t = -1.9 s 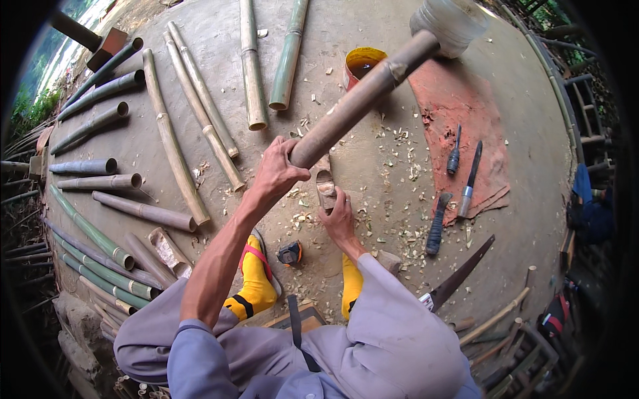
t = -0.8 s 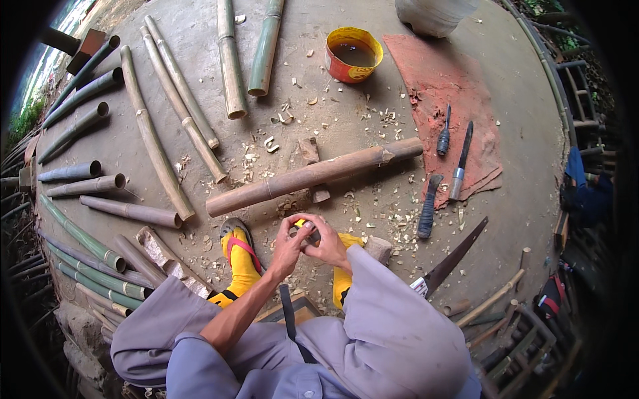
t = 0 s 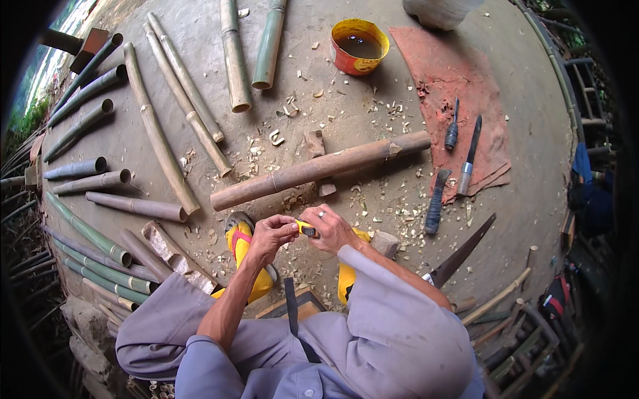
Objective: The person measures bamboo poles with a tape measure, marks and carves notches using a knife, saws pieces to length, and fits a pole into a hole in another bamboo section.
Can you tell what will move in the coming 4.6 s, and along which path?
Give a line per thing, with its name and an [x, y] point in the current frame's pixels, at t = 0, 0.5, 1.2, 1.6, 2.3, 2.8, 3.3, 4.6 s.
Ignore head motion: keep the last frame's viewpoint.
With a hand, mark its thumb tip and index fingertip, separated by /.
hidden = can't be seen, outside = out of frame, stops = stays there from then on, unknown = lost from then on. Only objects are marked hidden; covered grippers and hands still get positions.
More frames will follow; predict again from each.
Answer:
brown bamboo pole: [321, 168] [321, 168] [321, 168] [321, 168] [321, 168] [321, 168] [321, 168] [345, 154]
yellow and black tape measure: [309, 230] [358, 164] [355, 165] [357, 164] [357, 164] [359, 164] [324, 222] [382, 283]
left hand: [294, 224]/[294, 221] [209, 198]/[209, 198] [211, 197]/[209, 198] [209, 197]/[208, 199] [209, 198]/[208, 199] [209, 197]/[208, 199] [275, 205]/[272, 201] [326, 174]/[326, 149]
right hand: [312, 235]/[303, 218] [363, 171]/[360, 154] [360, 168]/[357, 153] [361, 169]/[358, 155] [362, 169]/[359, 153] [363, 168]/[359, 154] [328, 228]/[325, 209] [400, 299]/[410, 291]

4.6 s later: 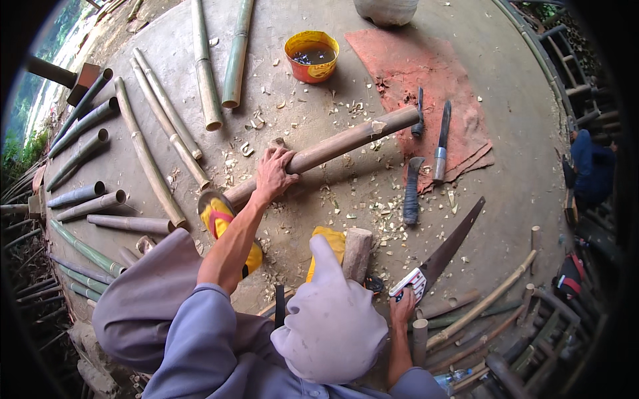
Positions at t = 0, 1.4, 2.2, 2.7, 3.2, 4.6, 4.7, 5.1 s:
brown bamboo pole: [315, 157] [316, 161] [319, 160] [316, 162] [316, 163] [320, 164] [317, 164] [318, 141]
hand saw with white handle: [439, 259] [299, 168] [312, 181] [305, 169] [311, 175] [372, 190] [439, 184] [466, 249]
left hand: [297, 178]/[294, 154] [310, 165]/[302, 156] [309, 164]/[302, 156] [306, 180]/[298, 161] [307, 176]/[301, 163] [306, 180]/[300, 163] [308, 177]/[303, 161] [303, 167]/[295, 148]
right hand: [394, 299]/[404, 289] [343, 252]/[349, 231] [344, 257]/[349, 235] [339, 252]/[345, 230] [341, 248]/[346, 227] [372, 261]/[382, 256] [413, 269]/[421, 269] [435, 286]/[443, 286]

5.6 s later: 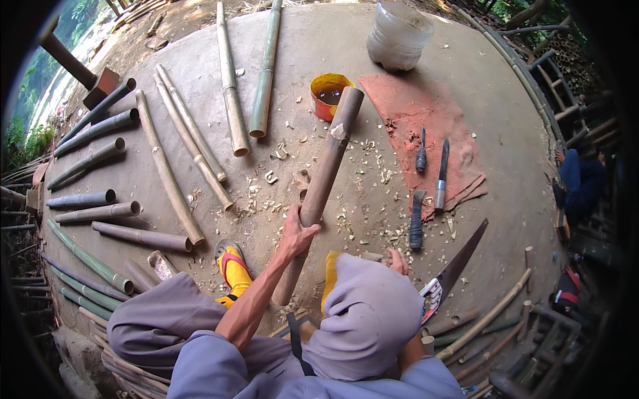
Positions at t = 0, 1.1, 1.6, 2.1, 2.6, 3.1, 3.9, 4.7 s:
brown bamboo pole: [316, 198] [297, 212] [302, 209] [314, 220] stops
yellow and black tape measure: hidden hidden hidden [371, 267] [381, 237] [380, 224] [400, 213] [405, 203]
left hand: [319, 227]/[306, 210] [277, 223]/[282, 206] [275, 220]/[280, 203] [360, 260]/[362, 255] [289, 219]/[287, 216] [283, 210]/[282, 208] [282, 211]/[281, 208] [391, 197]/[394, 190]
right hand: [386, 264]/[391, 252] [379, 270]/[386, 256] [378, 306]/[387, 294] [372, 268]/[370, 263] [369, 234]/[378, 225] [372, 219]/[380, 208] [393, 206]/[400, 197] [405, 196]/[413, 187]

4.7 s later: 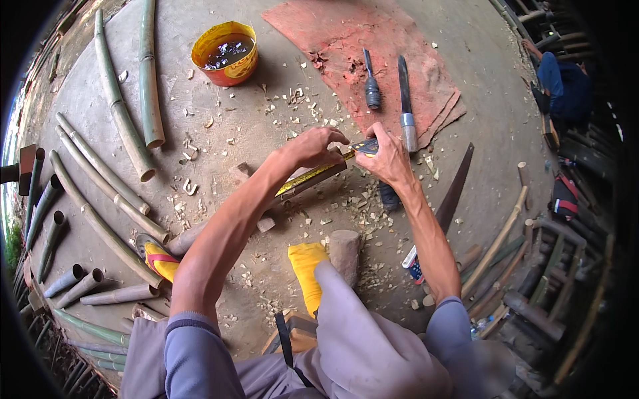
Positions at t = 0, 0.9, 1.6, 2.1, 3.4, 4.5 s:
carving knife with dark wrapped handle: [387, 194] [386, 208] [351, 199] [350, 198] [309, 220] [320, 219]
right hand: [361, 152]/[369, 136] [380, 217]/[384, 214] [351, 209]/[353, 192] [350, 209]/[352, 192] [315, 236]/[313, 212] [322, 235]/[324, 214]

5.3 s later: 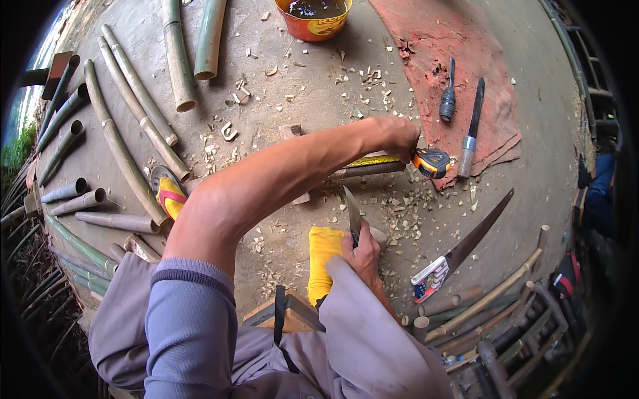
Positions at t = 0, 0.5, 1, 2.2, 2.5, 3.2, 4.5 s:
carving knife with dark wrapped handle: [354, 217] [361, 220] [356, 219] [425, 235] [441, 185] [440, 211] [314, 216]
right hand: [348, 234]/[356, 214] [355, 237]/[363, 217] [351, 233]/[358, 214] [417, 237]/[432, 222] [433, 191]/[453, 174] [433, 209]/[448, 195] [313, 232]/[315, 205]

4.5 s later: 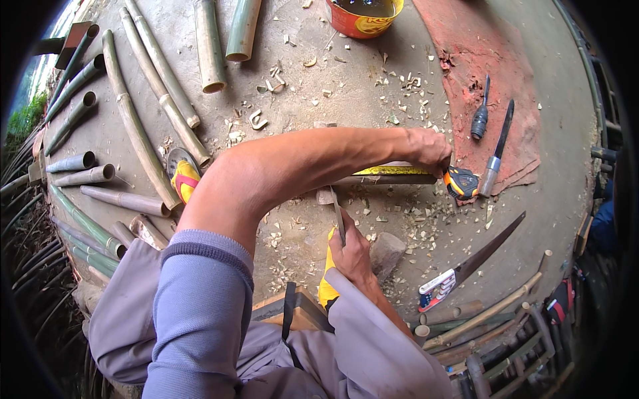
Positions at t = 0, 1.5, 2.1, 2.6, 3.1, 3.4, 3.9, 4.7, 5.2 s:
carving knife with dark wrapped handle: [338, 217] [364, 209] [363, 210] [360, 218] [346, 216] [341, 214] stops
right hand: [336, 233]/[342, 207] [359, 223]/[369, 199] [357, 223]/[367, 200] [356, 235]/[364, 214] [344, 231]/[351, 208] [339, 226]/[346, 203] [337, 225]/[343, 200] stops

